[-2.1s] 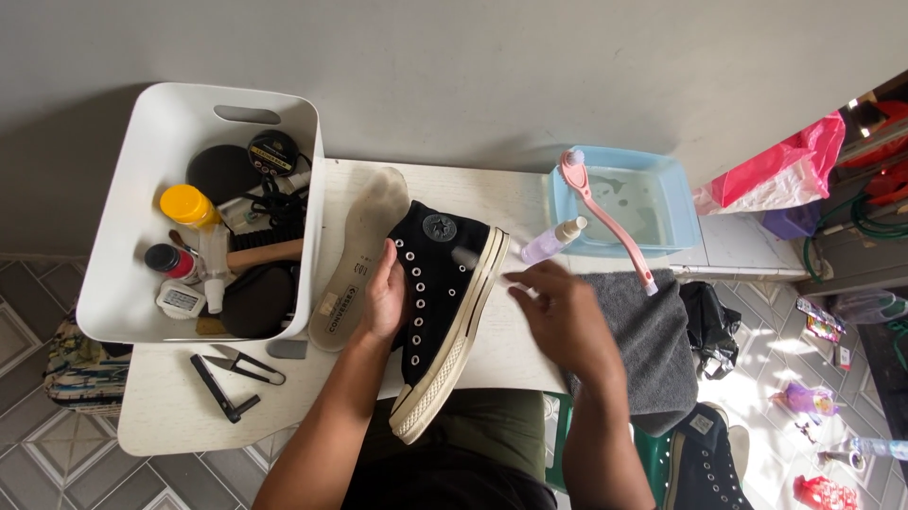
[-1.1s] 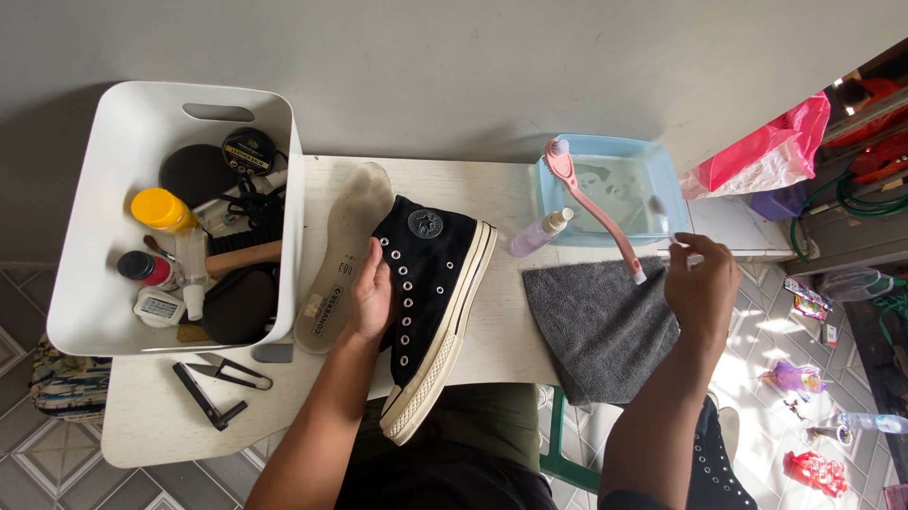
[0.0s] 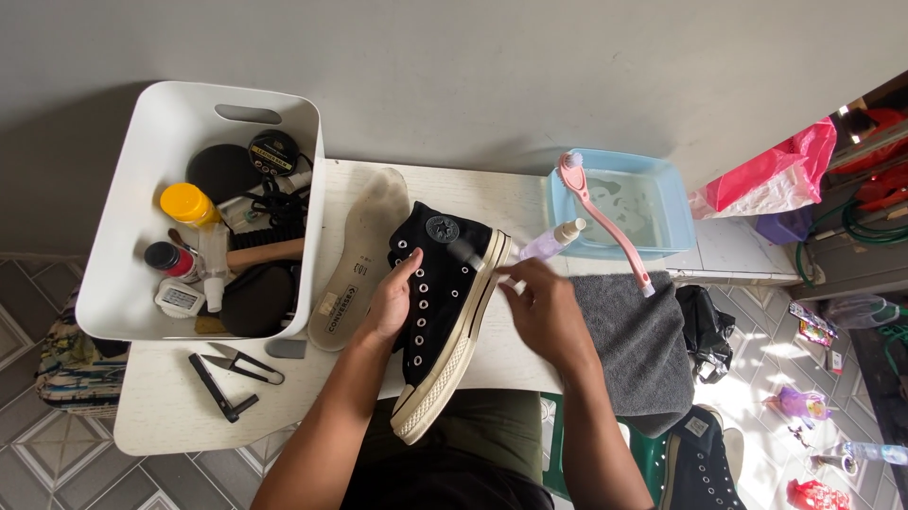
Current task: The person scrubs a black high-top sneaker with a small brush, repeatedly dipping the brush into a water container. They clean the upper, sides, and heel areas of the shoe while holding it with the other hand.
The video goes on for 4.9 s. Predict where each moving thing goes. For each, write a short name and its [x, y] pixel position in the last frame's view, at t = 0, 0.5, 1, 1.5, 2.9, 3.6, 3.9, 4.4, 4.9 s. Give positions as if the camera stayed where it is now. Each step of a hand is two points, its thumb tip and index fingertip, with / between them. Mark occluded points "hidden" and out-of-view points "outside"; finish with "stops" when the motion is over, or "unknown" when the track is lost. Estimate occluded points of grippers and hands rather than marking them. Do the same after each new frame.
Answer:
black high-top sneaker: [444, 309] [444, 310] [449, 309] [448, 308] [446, 307] [447, 307] [443, 311] [450, 291] [457, 255]
small clear toothbrush: [490, 268] [496, 254] [476, 293] [455, 309] [459, 308] [465, 294] [481, 279] [543, 280] [527, 274]
left hand: [411, 256]/[415, 247] [394, 249]/[398, 239] [376, 255]/[398, 242] [372, 237]/[431, 232] [352, 246]/[443, 230] [357, 238]/[441, 223] [398, 253]/[422, 249] [423, 265]/[434, 245] [436, 360]/[455, 249]
right hand: [501, 288]/[492, 269] [512, 270]/[503, 258] [499, 308]/[487, 295] [478, 308]/[459, 307] [480, 314]/[461, 309] [487, 305]/[476, 299] [503, 293]/[493, 283] [547, 293]/[537, 274] [535, 308]/[526, 285]

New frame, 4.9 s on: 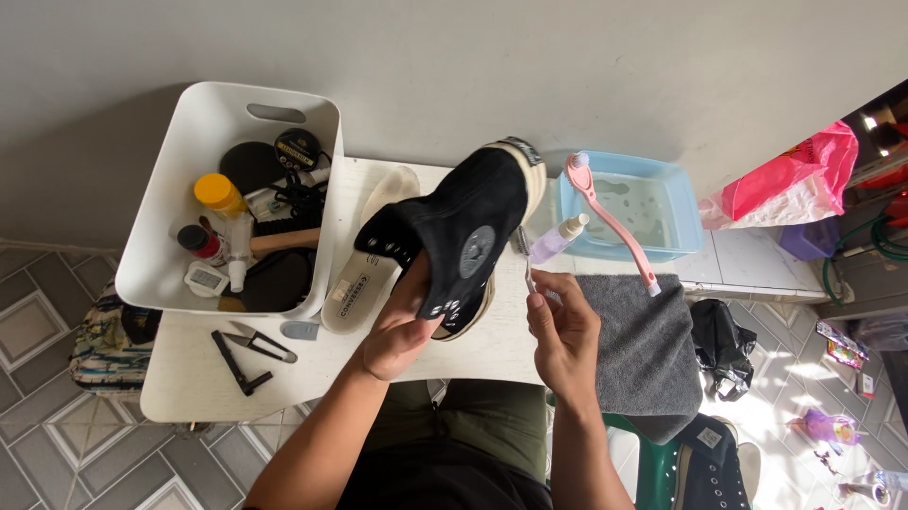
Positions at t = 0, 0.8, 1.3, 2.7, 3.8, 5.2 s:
black high-top sneaker: [457, 234] [489, 262] [486, 271] [488, 271] [484, 263] [468, 330]
small clear toothbrush: [528, 264] [518, 312] [502, 298] [482, 318] [501, 268] [602, 335]
left hand: [434, 329]/[456, 230] [474, 312]/[513, 266] [463, 322]/[479, 344] [454, 328]/[463, 349] [446, 311]/[484, 303] [451, 322]/[499, 280]
right hand: [535, 296]/[527, 274] [551, 320]/[547, 313] [531, 305]/[525, 299] [514, 317]/[504, 321] [531, 275]/[528, 275] [560, 357]/[576, 304]

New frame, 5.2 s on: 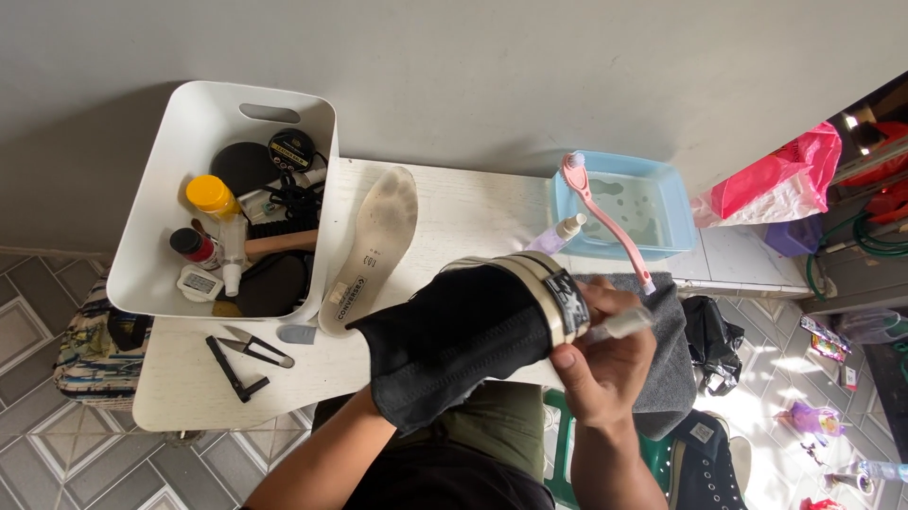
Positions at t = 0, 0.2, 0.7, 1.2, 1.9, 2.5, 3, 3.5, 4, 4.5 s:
black high-top sneaker: [468, 329] [479, 308] [471, 332] [466, 298] [455, 297] stops
small clear toothbrush: [602, 331] [603, 340] [554, 417] [502, 403] [680, 224] [670, 252] [561, 292] [478, 334] [485, 305] [490, 292]
left hand: [450, 321]/[497, 279] [458, 268]/[500, 236] [436, 304]/[466, 282] [439, 280]/[464, 265] [424, 304]/[445, 286] [416, 296]/[436, 288] [418, 320]/[441, 288] [410, 329]/[423, 318] [399, 309]/[411, 307] [419, 303]/[434, 300]
right hand: [560, 354]/[575, 301] [567, 349]/[591, 307] [528, 412]/[561, 392] [484, 394]/[520, 394] [694, 242]/[691, 235] [687, 267]/[683, 261] [562, 301]/[558, 286] [496, 339]/[485, 338] [501, 320]/[490, 314] [510, 307]/[499, 302]

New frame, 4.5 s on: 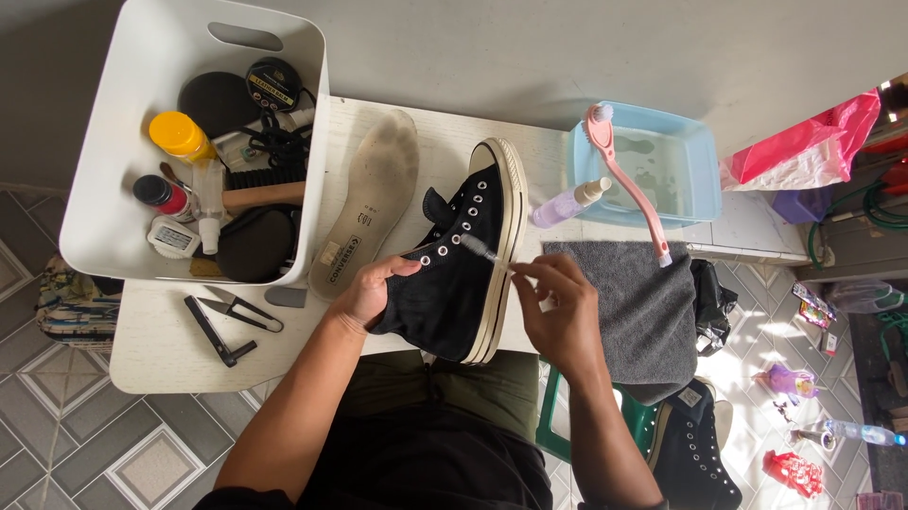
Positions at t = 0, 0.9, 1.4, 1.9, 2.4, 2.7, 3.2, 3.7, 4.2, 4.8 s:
black high-top sneaker: [457, 262] [490, 243] [491, 246] [491, 250] [483, 244] [486, 241] [480, 244] [485, 257] [462, 255] [460, 255]
small clear toothbrush: [499, 262] [530, 296] [507, 319] [482, 321] [470, 319] [479, 304] [476, 315] [644, 258] [665, 171] [685, 226]
left hand: [418, 266]/[434, 263] [434, 260]/[480, 244] [408, 257]/[485, 253] [405, 260]/[482, 249] [398, 263]/[474, 250] [398, 265]/[475, 248] [389, 268]/[463, 250] [386, 258]/[462, 240] [355, 261]/[434, 246] [409, 301]/[441, 270]
right hand: [520, 279]/[509, 274] [538, 318]/[539, 302] [523, 337]/[512, 332] [495, 332]/[487, 329] [492, 326]/[477, 322] [501, 315]/[487, 309] [500, 325]/[483, 321] [641, 258]/[632, 255] [676, 183]/[668, 173] [698, 245]/[695, 236]

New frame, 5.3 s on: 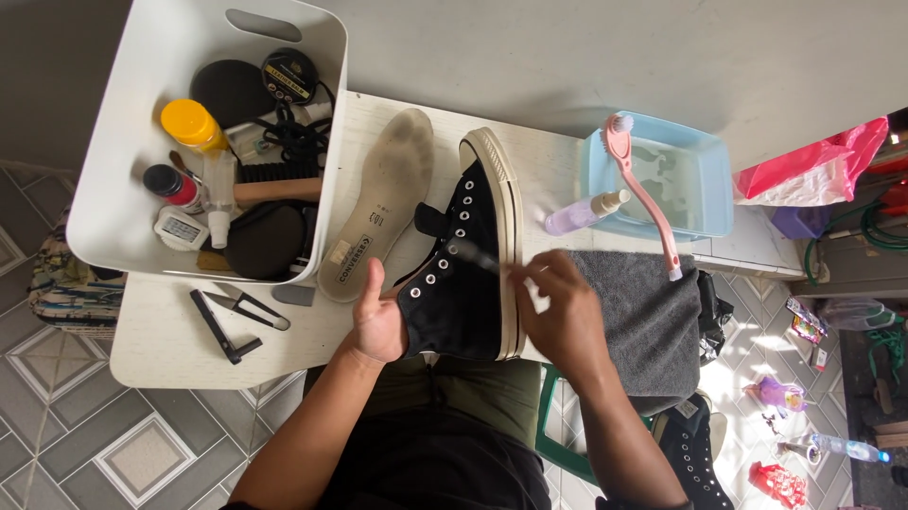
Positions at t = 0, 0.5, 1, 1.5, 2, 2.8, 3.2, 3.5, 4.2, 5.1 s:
small clear toothbrush: [494, 264] [442, 311] [481, 274] [501, 215] [488, 242] [486, 267] [480, 278] [483, 286] [459, 333] [487, 308]
left hand: [373, 265]/[450, 260] [353, 256]/[440, 246] [352, 253]/[445, 246] [355, 253]/[445, 243] [357, 257]/[445, 246] [359, 260]/[444, 248] [359, 260]/[445, 249] [358, 259]/[443, 249] [361, 256]/[443, 247] [365, 257]/[445, 253]
right hand: [514, 279]/[508, 273] [468, 313]/[455, 316] [498, 288]/[487, 287] [522, 234]/[513, 229] [515, 243]/[496, 243] [510, 281]/[499, 270] [499, 290]/[490, 285] [502, 300]/[491, 295] [487, 343]/[472, 339] [505, 327]/[498, 313]

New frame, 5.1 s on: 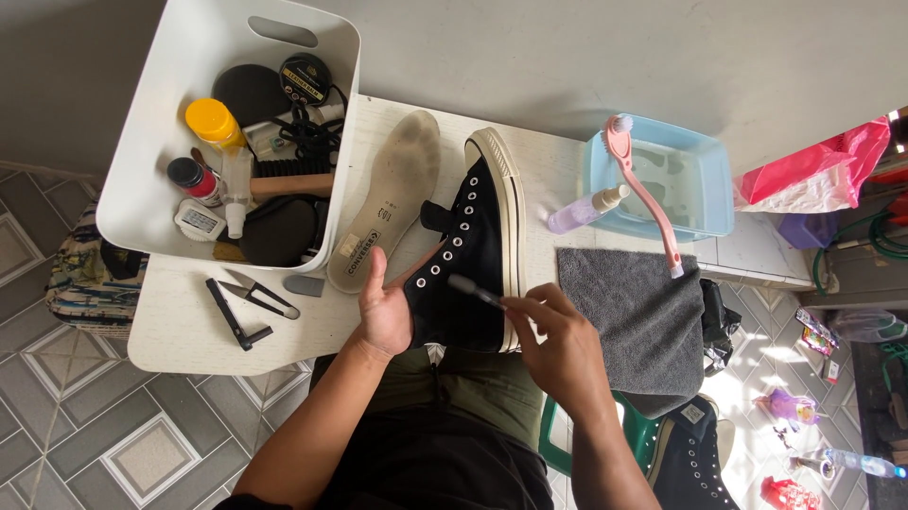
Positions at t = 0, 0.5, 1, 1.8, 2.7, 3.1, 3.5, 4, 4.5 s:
black high-top sneaker: [470, 255] [469, 254] [517, 238] [528, 228] [513, 214] [504, 213] [502, 209] [521, 228] [512, 191]
small clear toothbrush: [491, 297] [475, 342] [510, 335] [517, 330] [530, 311] [519, 315] [672, 290] [692, 183] [700, 241]
left hand: [373, 248]/[450, 246] [386, 255]/[444, 257] [439, 239]/[518, 242] [431, 225]/[529, 221] [387, 210]/[491, 187] [375, 211]/[482, 182] [372, 205]/[482, 174] [494, 293]/[521, 228] [451, 210]/[487, 153]
right hand: [508, 316]/[501, 303] [493, 362]/[480, 350] [527, 362]/[522, 351] [533, 355]/[529, 342] [543, 327]/[543, 339] [531, 328]/[533, 337] [673, 285]/[663, 290] [699, 198]/[695, 190] [711, 263]/[709, 253]

